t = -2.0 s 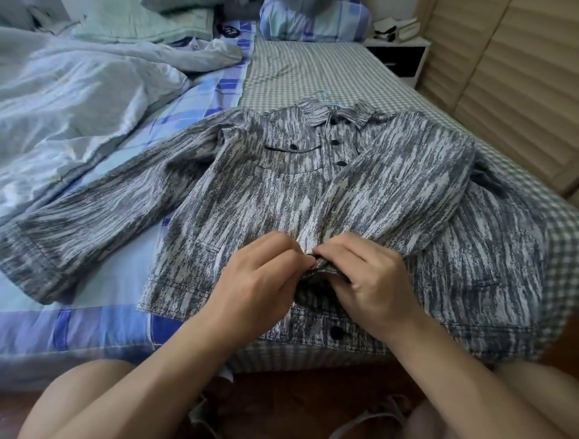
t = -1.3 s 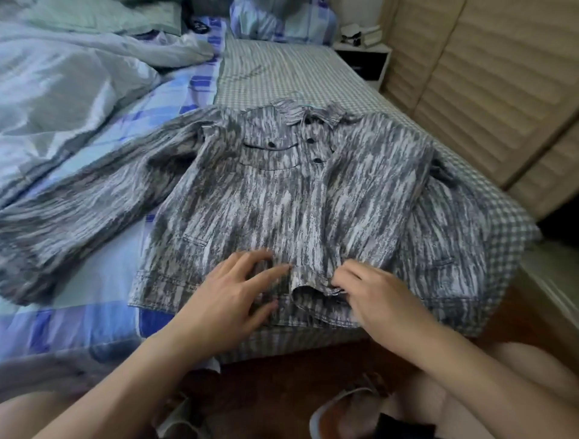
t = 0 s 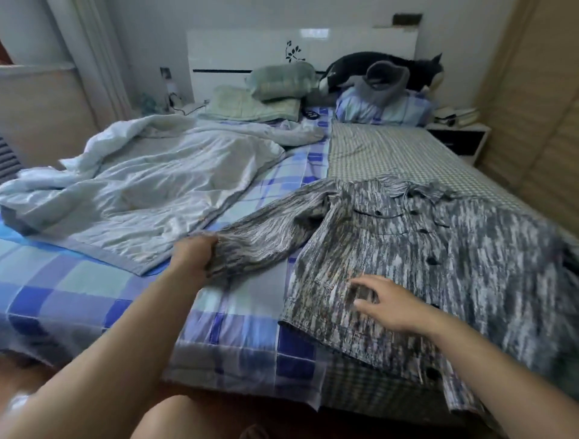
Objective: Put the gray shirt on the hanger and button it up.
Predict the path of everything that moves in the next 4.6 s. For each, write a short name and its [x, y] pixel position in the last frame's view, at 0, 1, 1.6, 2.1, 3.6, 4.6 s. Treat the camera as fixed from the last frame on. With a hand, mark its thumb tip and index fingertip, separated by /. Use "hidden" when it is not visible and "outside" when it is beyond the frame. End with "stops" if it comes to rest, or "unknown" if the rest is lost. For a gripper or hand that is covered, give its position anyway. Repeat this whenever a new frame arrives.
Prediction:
gray streaked shirt: [412, 262] [445, 282] [446, 285] [435, 292] [437, 288] [441, 288]
left hand: [219, 241]/[218, 243] [388, 355]/[390, 350] [377, 333]/[386, 348] [356, 355]/[353, 348] [361, 346]/[364, 341] [355, 346]/[352, 340]
right hand: [353, 302]/[348, 278] [402, 345]/[413, 318] [418, 339]/[421, 335] [366, 347]/[359, 338] [390, 341]/[387, 336] [364, 336]/[372, 342]

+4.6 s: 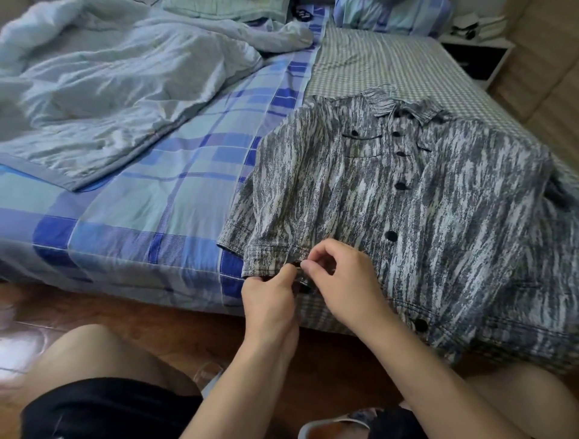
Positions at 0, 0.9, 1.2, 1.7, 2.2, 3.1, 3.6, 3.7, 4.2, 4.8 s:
gray streaked shirt: [398, 213] [398, 204] [394, 204] [393, 216] [397, 211] [380, 214] [381, 198] [379, 198] [400, 168] hidden
left hand: [295, 270]/[291, 264] [292, 251]/[294, 242] [293, 251]/[294, 248] [293, 264]/[296, 269] [261, 252]/[240, 250] [356, 129]/[347, 111] [346, 137]/[344, 122] [345, 137]/[343, 123] [308, 140]/[314, 131] unknown
right hand: [303, 260]/[310, 265] [319, 239]/[306, 237] [310, 240]/[308, 241] [304, 268]/[300, 265] [377, 261]/[384, 226] [420, 139]/[417, 130] [432, 122]/[444, 118] [437, 127]/[444, 118] [501, 79]/[511, 68] unknown

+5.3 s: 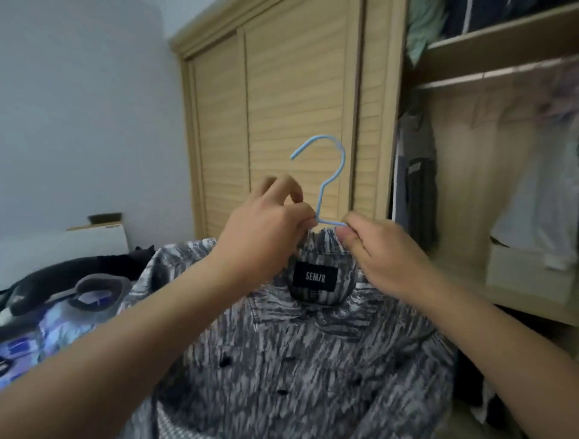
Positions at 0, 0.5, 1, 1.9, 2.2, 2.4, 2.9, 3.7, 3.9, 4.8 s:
gray streaked shirt: [294, 371] [402, 352] [467, 295] [520, 198] [471, 183] [452, 181] [467, 174] [456, 158] [457, 158] [470, 156]
blue hanger: [318, 219] [436, 194] [486, 194] [503, 105] [477, 88] [464, 102] [461, 100] [443, 93] [452, 90] [471, 85]
left hand: [312, 218]/[306, 219] [361, 213]/[334, 219] [429, 196]/[404, 207] [509, 165]/[496, 187] [483, 181]/[472, 178] [429, 193]/[426, 191] [398, 155]/[396, 142] [397, 136]/[399, 127] stops
right hand: [334, 225]/[350, 243] [463, 190]/[465, 202] outside/[565, 244] [519, 120]/[525, 122] [484, 104]/[485, 102] [479, 118]/[479, 122] [502, 110]/[479, 102] [458, 111]/[451, 101] [473, 102]/[464, 94] [492, 93]/[482, 89]

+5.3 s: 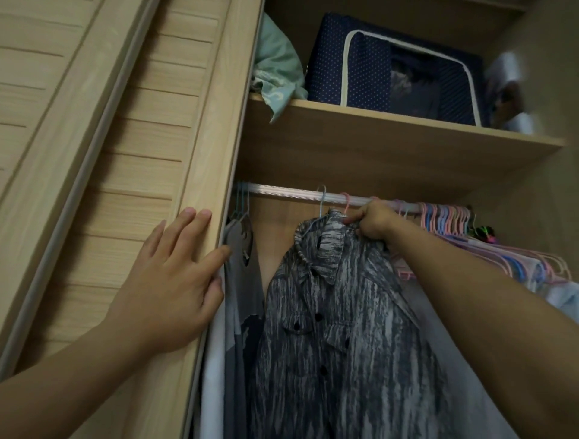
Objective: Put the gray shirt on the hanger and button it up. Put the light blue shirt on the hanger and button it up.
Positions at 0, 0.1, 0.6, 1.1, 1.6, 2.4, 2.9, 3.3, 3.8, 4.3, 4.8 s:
gray streaked shirt: [344, 344] [336, 348] [335, 366] [280, 390] [280, 390] [280, 390] [280, 390] [280, 390] hidden hidden hidden
blue hanger: [320, 214] [317, 220] [308, 221] [286, 211] [286, 211] [286, 211] hidden hidden hidden hidden hidden
pink hanger: [346, 206] [346, 206] [346, 206] [346, 206] [345, 249] [377, 254] outside hidden hidden hidden hidden
left hand: [217, 280]/[220, 249] [217, 280]/[220, 249] [217, 280]/[222, 249] [219, 305]/[223, 267] [235, 311]/[220, 285] [243, 333]/[225, 287] unknown
right hand: [362, 234]/[347, 226] [355, 246]/[341, 237] [347, 253]/[335, 233] [350, 248]/[351, 245] [392, 250]/[392, 262] [454, 290]/[441, 288] outside unknown

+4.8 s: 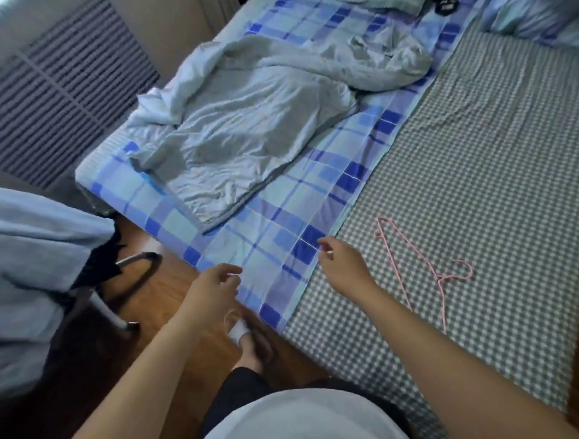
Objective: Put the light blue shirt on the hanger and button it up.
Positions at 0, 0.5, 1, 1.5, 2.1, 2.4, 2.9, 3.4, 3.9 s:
light blue plaid shirt: [41, 267] [41, 267] [41, 267] [17, 276] [25, 260] [31, 261] [70, 246] [159, 198] [269, 211]
left hand: [235, 275]/[243, 270] outside outside outside outside outside outside outside outside
right hand: [323, 249]/[319, 238] [32, 260]/[34, 259] outside outside outside outside outside outside [131, 235]/[146, 237]

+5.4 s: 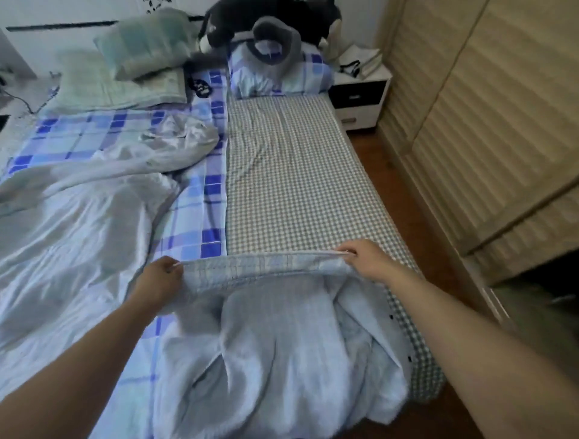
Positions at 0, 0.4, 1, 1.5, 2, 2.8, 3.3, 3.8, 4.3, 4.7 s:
pink hanger: hidden [302, 269] [294, 267] [323, 206] [294, 287] [282, 293] [243, 315] [221, 324] [207, 264] [191, 124]
light blue plaid shirt: [285, 348] [291, 353] [291, 334] [286, 325] [281, 325] [288, 340] [280, 349] [253, 353] [231, 343] [215, 272]
left hand: [179, 270]/[183, 271] [197, 343]/[202, 343] [208, 320]/[213, 321] [207, 244]/[211, 247] [220, 243]/[223, 246] [220, 300]/[221, 306] [170, 322]/[183, 319] [155, 335]/[172, 322] [163, 266]/[183, 249] [99, 133]/[107, 106]
right hand: [343, 255]/[338, 254] [338, 309]/[340, 317] [311, 260]/[312, 267] [326, 192]/[324, 197] [294, 272]/[292, 277] [301, 286]/[288, 273] [291, 302]/[294, 305] [302, 256]/[309, 265] [292, 229]/[295, 244] [312, 123]/[320, 124]

